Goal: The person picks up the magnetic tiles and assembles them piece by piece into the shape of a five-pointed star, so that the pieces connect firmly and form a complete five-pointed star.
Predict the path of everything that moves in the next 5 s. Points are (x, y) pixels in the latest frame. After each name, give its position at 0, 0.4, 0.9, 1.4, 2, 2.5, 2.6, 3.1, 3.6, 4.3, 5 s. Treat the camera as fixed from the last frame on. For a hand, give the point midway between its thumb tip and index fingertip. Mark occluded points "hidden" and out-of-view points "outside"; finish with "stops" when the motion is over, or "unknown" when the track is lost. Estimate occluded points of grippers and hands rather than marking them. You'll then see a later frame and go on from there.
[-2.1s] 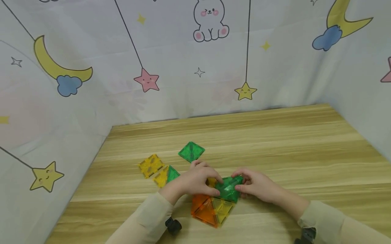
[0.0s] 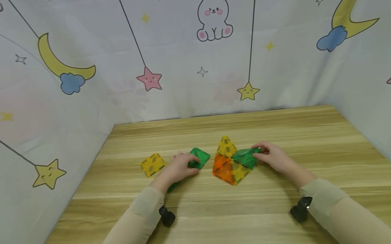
green magnetic triangle pair: (198, 159) (201, 167) (201, 175) (203, 184) (210, 192) (214, 193) (214, 193) (212, 193) (214, 196) (214, 196) (214, 192)
left hand: (197, 165) (200, 175) (199, 183) (199, 193) (205, 199) (210, 199) (207, 196) (201, 188) (204, 190) (204, 192) (206, 187)
right hand: (248, 151) (249, 149) (253, 147) (247, 151) (232, 171) (226, 188) (225, 190) (223, 194) (220, 193) (218, 193) (219, 187)

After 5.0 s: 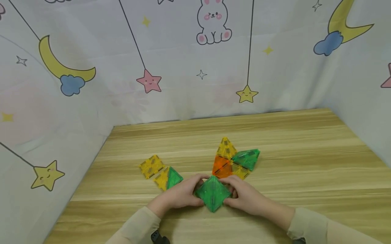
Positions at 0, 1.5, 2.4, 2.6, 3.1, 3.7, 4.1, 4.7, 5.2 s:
green magnetic triangle pair: (213, 193) (225, 168) (233, 168) (236, 169) (241, 174) stops
left hand: (204, 188) (211, 164) (220, 168) (224, 169) (230, 174) (227, 173) (212, 169) (184, 169) (173, 171)
right hand: (217, 189) (225, 172) (233, 172) (236, 172) (241, 176) (243, 176) (244, 174) (245, 173) (249, 170)

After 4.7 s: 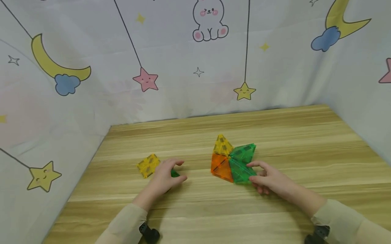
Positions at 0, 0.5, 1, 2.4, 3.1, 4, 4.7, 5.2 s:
yellow-and-green magnetic triangle pair: (172, 175) (167, 179) (170, 179) (201, 188) (200, 189) (199, 189) (199, 187) (209, 180)
left hand: (182, 168) (171, 170) (173, 176) (200, 186) (189, 186) (191, 187) (192, 182) (199, 173)
right hand: (243, 171) (247, 168) (246, 165) (220, 177) (209, 186) (205, 187) (206, 184) (216, 179)

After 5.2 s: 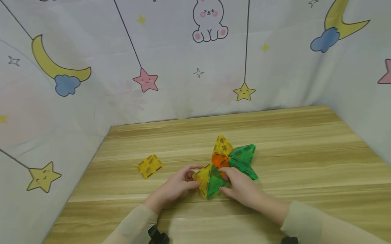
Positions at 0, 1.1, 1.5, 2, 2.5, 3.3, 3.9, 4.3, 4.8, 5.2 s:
yellow-and-green magnetic triangle pair: (209, 180) (222, 176) (223, 176) (222, 178) (221, 178) (220, 179) (219, 179) (220, 179) stops
left hand: (199, 173) (211, 169) (212, 171) (212, 171) (211, 171) (215, 176) (215, 177) (216, 179) (217, 180) (203, 174)
right hand: (216, 179) (223, 178) (224, 178) (222, 179) (225, 178) (223, 179) (223, 179) (224, 179) (225, 179) (227, 177)

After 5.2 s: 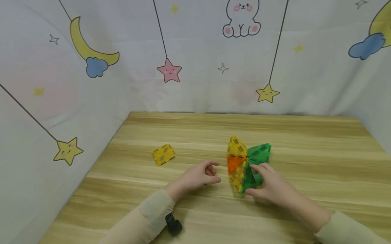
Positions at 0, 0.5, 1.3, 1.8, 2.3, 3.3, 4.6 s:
yellow magnetic triangle pair: (163, 155) (163, 155) (164, 155) (169, 158) (175, 163) (183, 172) (190, 181)
left hand: (217, 170) (195, 161) (160, 155) (165, 159) (171, 164) (176, 170) (181, 179)
right hand: (242, 177) (238, 172) (226, 168) (226, 168) (223, 168) (219, 169) (193, 180)

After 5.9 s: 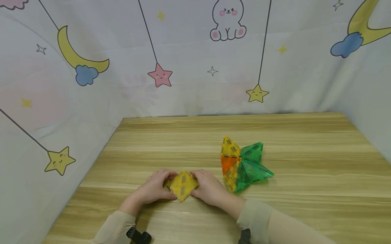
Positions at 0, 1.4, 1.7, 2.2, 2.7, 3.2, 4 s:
yellow magnetic triangle pair: (183, 186) (185, 184) (188, 180) (200, 172) (210, 170) (219, 170) (220, 159)
left hand: (175, 184) (176, 175) (179, 170) (190, 163) (201, 161) (208, 159) (204, 156)
right hand: (186, 181) (188, 177) (190, 175) (202, 168) (211, 160) (215, 156) (221, 147)

